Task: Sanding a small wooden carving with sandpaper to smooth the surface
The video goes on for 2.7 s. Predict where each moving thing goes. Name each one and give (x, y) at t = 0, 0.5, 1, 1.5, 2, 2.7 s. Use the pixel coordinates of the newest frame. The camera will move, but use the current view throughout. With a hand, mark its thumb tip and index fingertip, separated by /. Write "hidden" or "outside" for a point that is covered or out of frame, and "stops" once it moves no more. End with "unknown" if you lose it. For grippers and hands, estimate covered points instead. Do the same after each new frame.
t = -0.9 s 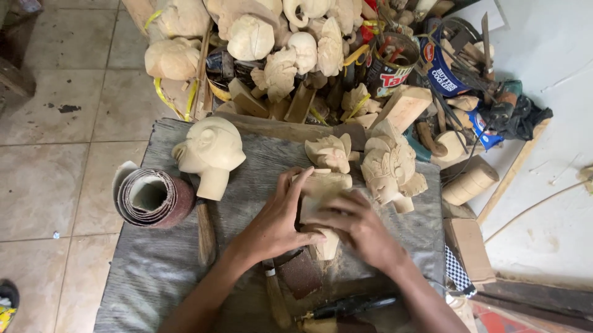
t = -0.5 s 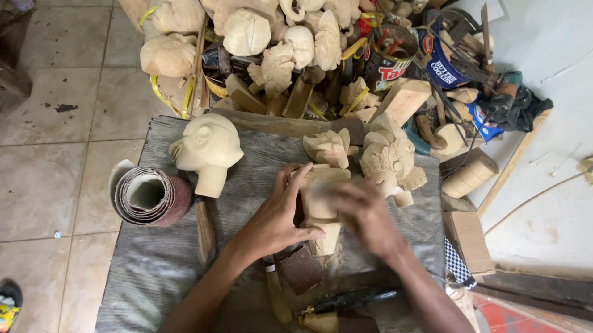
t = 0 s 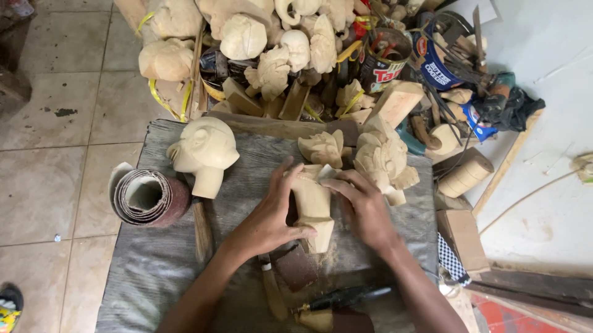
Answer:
small whitish piece of sandpaper: (328, 174) (318, 183) (317, 189) (324, 179) (322, 190) (308, 209)
left hand: (319, 233)/(302, 162) (335, 243)/(288, 179) (340, 236)/(304, 162) (331, 233)/(300, 162) (329, 232)/(295, 159) (328, 230)/(293, 165)
right hand: (334, 189)/(322, 186) (328, 197)/(317, 193) (326, 199)/(315, 195) (333, 195)/(328, 190) (329, 198)/(328, 191) (316, 221)/(307, 210)

